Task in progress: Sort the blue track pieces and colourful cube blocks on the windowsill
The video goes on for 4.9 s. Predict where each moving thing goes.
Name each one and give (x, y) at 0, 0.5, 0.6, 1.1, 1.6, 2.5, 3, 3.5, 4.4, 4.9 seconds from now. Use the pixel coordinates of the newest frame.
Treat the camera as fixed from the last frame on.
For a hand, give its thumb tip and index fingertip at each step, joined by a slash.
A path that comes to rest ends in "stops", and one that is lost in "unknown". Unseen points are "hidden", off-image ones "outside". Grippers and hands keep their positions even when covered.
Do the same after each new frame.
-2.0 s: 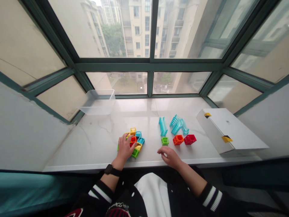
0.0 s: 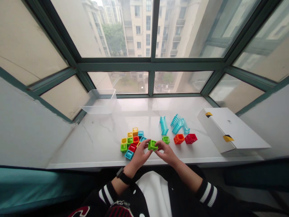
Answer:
green cube block: (153, 145) (152, 146) (153, 146) (171, 139) (169, 136) (166, 137) stops
left hand: (152, 150)/(151, 140) (153, 149)/(150, 142) (154, 150)/(152, 143) (164, 149)/(160, 137) (163, 144)/(163, 136) (162, 144)/(164, 137) (162, 144)/(164, 137) (162, 144)/(164, 137) (162, 145)/(161, 135) (135, 140)/(134, 136)
right hand: (155, 150)/(155, 147) (154, 151)/(154, 141) (155, 150)/(153, 141) (173, 142)/(171, 134) (172, 140)/(170, 133) (167, 140)/(164, 135) stops

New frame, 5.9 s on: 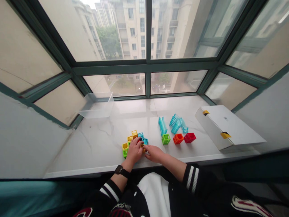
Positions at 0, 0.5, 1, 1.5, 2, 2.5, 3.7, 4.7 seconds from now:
yellow cube block: (144, 148) (147, 151) (153, 154) (156, 147) (154, 147) (159, 151) (168, 151) (168, 152)
left hand: (140, 147)/(144, 143) (143, 146)/(145, 147) (145, 148)/(146, 149) (150, 151)/(149, 142) (156, 153)/(151, 143) (159, 157)/(157, 145) (166, 163)/(165, 153) (166, 163)/(166, 155)
right hand: (146, 156)/(143, 150) (151, 155)/(150, 154) (155, 158)/(158, 155) (158, 151)/(161, 149) (159, 151)/(159, 144) (159, 154)/(159, 147) (171, 155)/(169, 148) (170, 155)/(170, 148)

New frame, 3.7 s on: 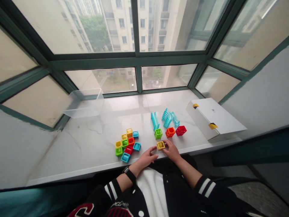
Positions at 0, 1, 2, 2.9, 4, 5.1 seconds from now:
left hand: (159, 157)/(158, 147) (159, 157)/(159, 149) (125, 149)/(125, 143) (123, 148)/(124, 143) (134, 146)/(136, 141) (144, 149)/(141, 139)
right hand: (163, 148)/(162, 142) (163, 149)/(162, 142) (158, 134)/(156, 131) (153, 136)/(151, 133) (143, 147)/(142, 139) (146, 145)/(144, 141)

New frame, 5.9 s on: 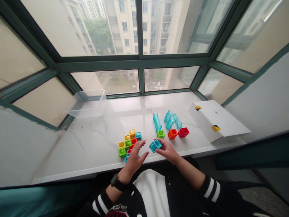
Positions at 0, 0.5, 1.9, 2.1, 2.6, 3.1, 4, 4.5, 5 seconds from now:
blue cube block: (155, 146) (177, 144) (175, 146) stops
blue cube block: (127, 158) (127, 158) (127, 158) (127, 158) (127, 158) (127, 158) (139, 156) (146, 152) (147, 151)
red cube block: (130, 151) (130, 151) (130, 151) (130, 151) (130, 151) (130, 151) (130, 151) (130, 151) (139, 149)
left hand: (147, 152)/(145, 141) (137, 148)/(137, 142) (131, 147)/(131, 142) (131, 147)/(131, 142) (129, 147)/(129, 142) (125, 147)/(125, 143) (135, 149)/(134, 146) (131, 151)/(131, 151) (142, 154)/(144, 146)
right hand: (155, 149)/(155, 140) (175, 147)/(177, 140) (180, 138)/(180, 133) (176, 133)/(174, 128) (174, 134)/(173, 130) (175, 133)/(174, 129) (144, 162)/(139, 158) (147, 156)/(146, 150) (148, 155)/(147, 150)

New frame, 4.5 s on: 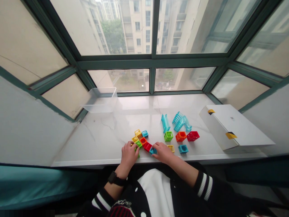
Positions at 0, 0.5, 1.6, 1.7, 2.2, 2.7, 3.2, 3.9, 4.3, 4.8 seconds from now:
blue cube block: (153, 151) (153, 150) (153, 148) (154, 148) (153, 146) (159, 148) (186, 146) stops
left hand: (138, 148)/(138, 148) (149, 153)/(151, 145) (152, 152)/(153, 144) (152, 153)/(153, 145) (154, 152)/(151, 145) (156, 155)/(155, 145) (149, 149)/(150, 142) (145, 147)/(145, 142) stops
right hand: (153, 155)/(153, 149) (154, 154)/(153, 150) (157, 150)/(155, 142) (157, 150)/(155, 143) (153, 154)/(153, 140) (156, 156)/(156, 140) (181, 151)/(184, 141) (183, 150)/(185, 143) stops

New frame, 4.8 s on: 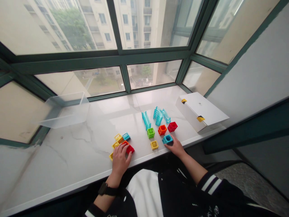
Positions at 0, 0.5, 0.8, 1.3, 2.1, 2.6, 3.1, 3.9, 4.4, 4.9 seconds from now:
red cube block: (131, 150) (131, 150) (131, 150) (131, 150) (130, 149) (134, 147) (138, 145) (168, 126) (180, 120) (174, 123)
left hand: (130, 151)/(130, 145) (130, 151)/(130, 145) (130, 151)/(129, 145) (118, 151)/(119, 145) (124, 153)/(127, 147) (126, 152)/(127, 147) (137, 150)/(136, 141) (165, 132)/(167, 124) (173, 131)/(170, 119) (174, 130)/(174, 120)
right hand: (165, 144)/(168, 135) (165, 144)/(167, 136) (165, 144)/(168, 135) (176, 136)/(175, 132) (129, 155)/(131, 146) (134, 151)/(134, 144) (141, 147)/(140, 140) (166, 131)/(167, 120) (178, 123)/(181, 115) (173, 126)/(174, 118)

